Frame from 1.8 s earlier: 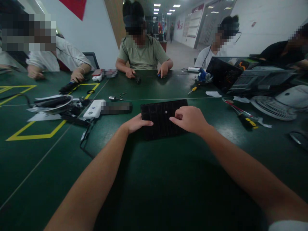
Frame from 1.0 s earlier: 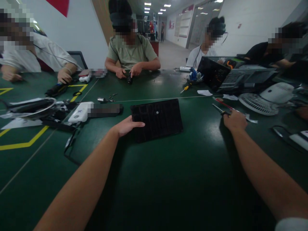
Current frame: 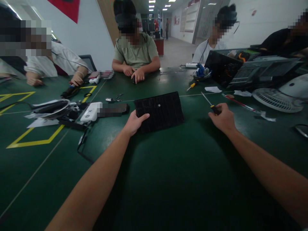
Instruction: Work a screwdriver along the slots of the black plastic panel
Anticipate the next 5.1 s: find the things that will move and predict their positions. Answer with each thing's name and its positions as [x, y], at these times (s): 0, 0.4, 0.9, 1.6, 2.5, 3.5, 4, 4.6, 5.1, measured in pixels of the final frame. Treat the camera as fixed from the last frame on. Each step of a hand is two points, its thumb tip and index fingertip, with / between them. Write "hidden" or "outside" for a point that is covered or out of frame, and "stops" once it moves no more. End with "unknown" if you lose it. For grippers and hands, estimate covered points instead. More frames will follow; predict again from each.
black and yellow screwdriver: [213, 107] [208, 101] [174, 96] [172, 101] stops
left hand: [151, 115]/[146, 109] [147, 114]/[144, 108] [145, 113]/[141, 109] stops
right hand: [210, 112]/[214, 108] [206, 105]/[208, 102] [181, 99]/[181, 98] [177, 102]/[175, 102] [176, 102]/[174, 102] [176, 103]/[176, 102] [176, 102]/[175, 102] [179, 105]/[178, 103] [178, 105]/[178, 104]

